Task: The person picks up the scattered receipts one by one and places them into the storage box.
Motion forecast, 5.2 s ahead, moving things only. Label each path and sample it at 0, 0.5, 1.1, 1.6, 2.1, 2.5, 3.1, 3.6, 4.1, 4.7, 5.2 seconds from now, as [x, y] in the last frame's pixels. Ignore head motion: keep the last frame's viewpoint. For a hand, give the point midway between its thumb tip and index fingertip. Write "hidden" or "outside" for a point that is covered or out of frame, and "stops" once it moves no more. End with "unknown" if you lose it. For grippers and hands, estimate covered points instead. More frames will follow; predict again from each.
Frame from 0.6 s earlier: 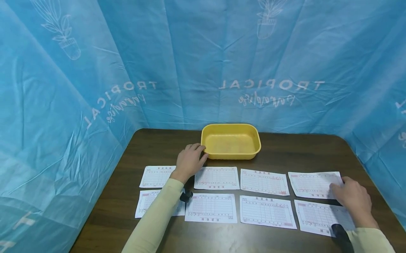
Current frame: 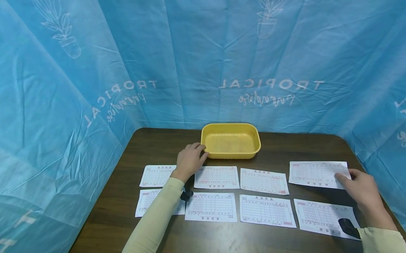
white paper receipt: [320, 174] [313, 162] [286, 148] [266, 141] [253, 136] [240, 136] [232, 139] [229, 141] [228, 143] stops
right hand: [344, 174] [335, 162] [307, 145] [284, 136] [269, 131] [255, 131] [245, 135] [242, 138] [242, 139] [243, 138] [241, 136]

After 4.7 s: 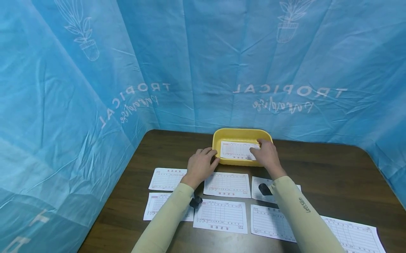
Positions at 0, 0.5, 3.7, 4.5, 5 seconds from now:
white paper receipt: [350, 235] [350, 235] hidden hidden [352, 183]

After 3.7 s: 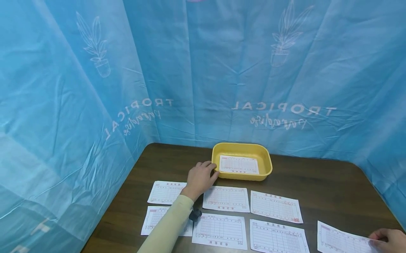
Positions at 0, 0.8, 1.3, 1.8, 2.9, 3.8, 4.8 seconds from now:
white paper receipt: hidden hidden [341, 191] [293, 169] [244, 163] [236, 165] [237, 166]

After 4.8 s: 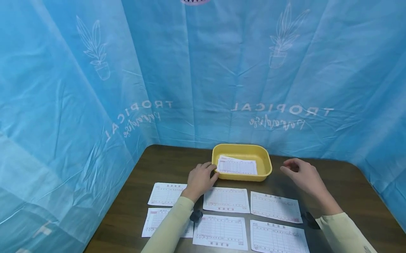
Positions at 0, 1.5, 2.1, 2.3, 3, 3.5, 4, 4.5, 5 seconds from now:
right hand: [284, 166] [301, 195] [296, 206] [296, 209] [295, 207] [295, 206] [292, 205] [291, 207] [292, 204]

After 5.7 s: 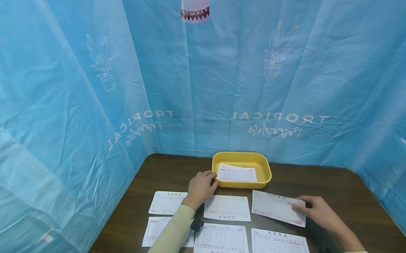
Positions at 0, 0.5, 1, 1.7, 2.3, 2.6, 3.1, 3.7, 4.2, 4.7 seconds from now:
white paper receipt with red print: [278, 208] [283, 204] [280, 194] [275, 188] [270, 186] [267, 184] [262, 181] [258, 174] [253, 173] [248, 171]
right hand: [293, 205] [295, 195] [293, 185] [288, 179] [283, 177] [280, 175] [276, 173] [272, 167] [267, 166] [263, 164]

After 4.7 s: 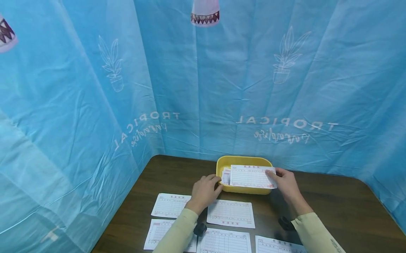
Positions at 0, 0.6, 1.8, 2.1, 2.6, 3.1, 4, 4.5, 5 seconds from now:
white paper receipt with red print: [254, 176] [250, 176] [242, 177] stops
right hand: [269, 170] [264, 170] [257, 173] [257, 173] [260, 173] [258, 174] [258, 175] [262, 177] [267, 179]

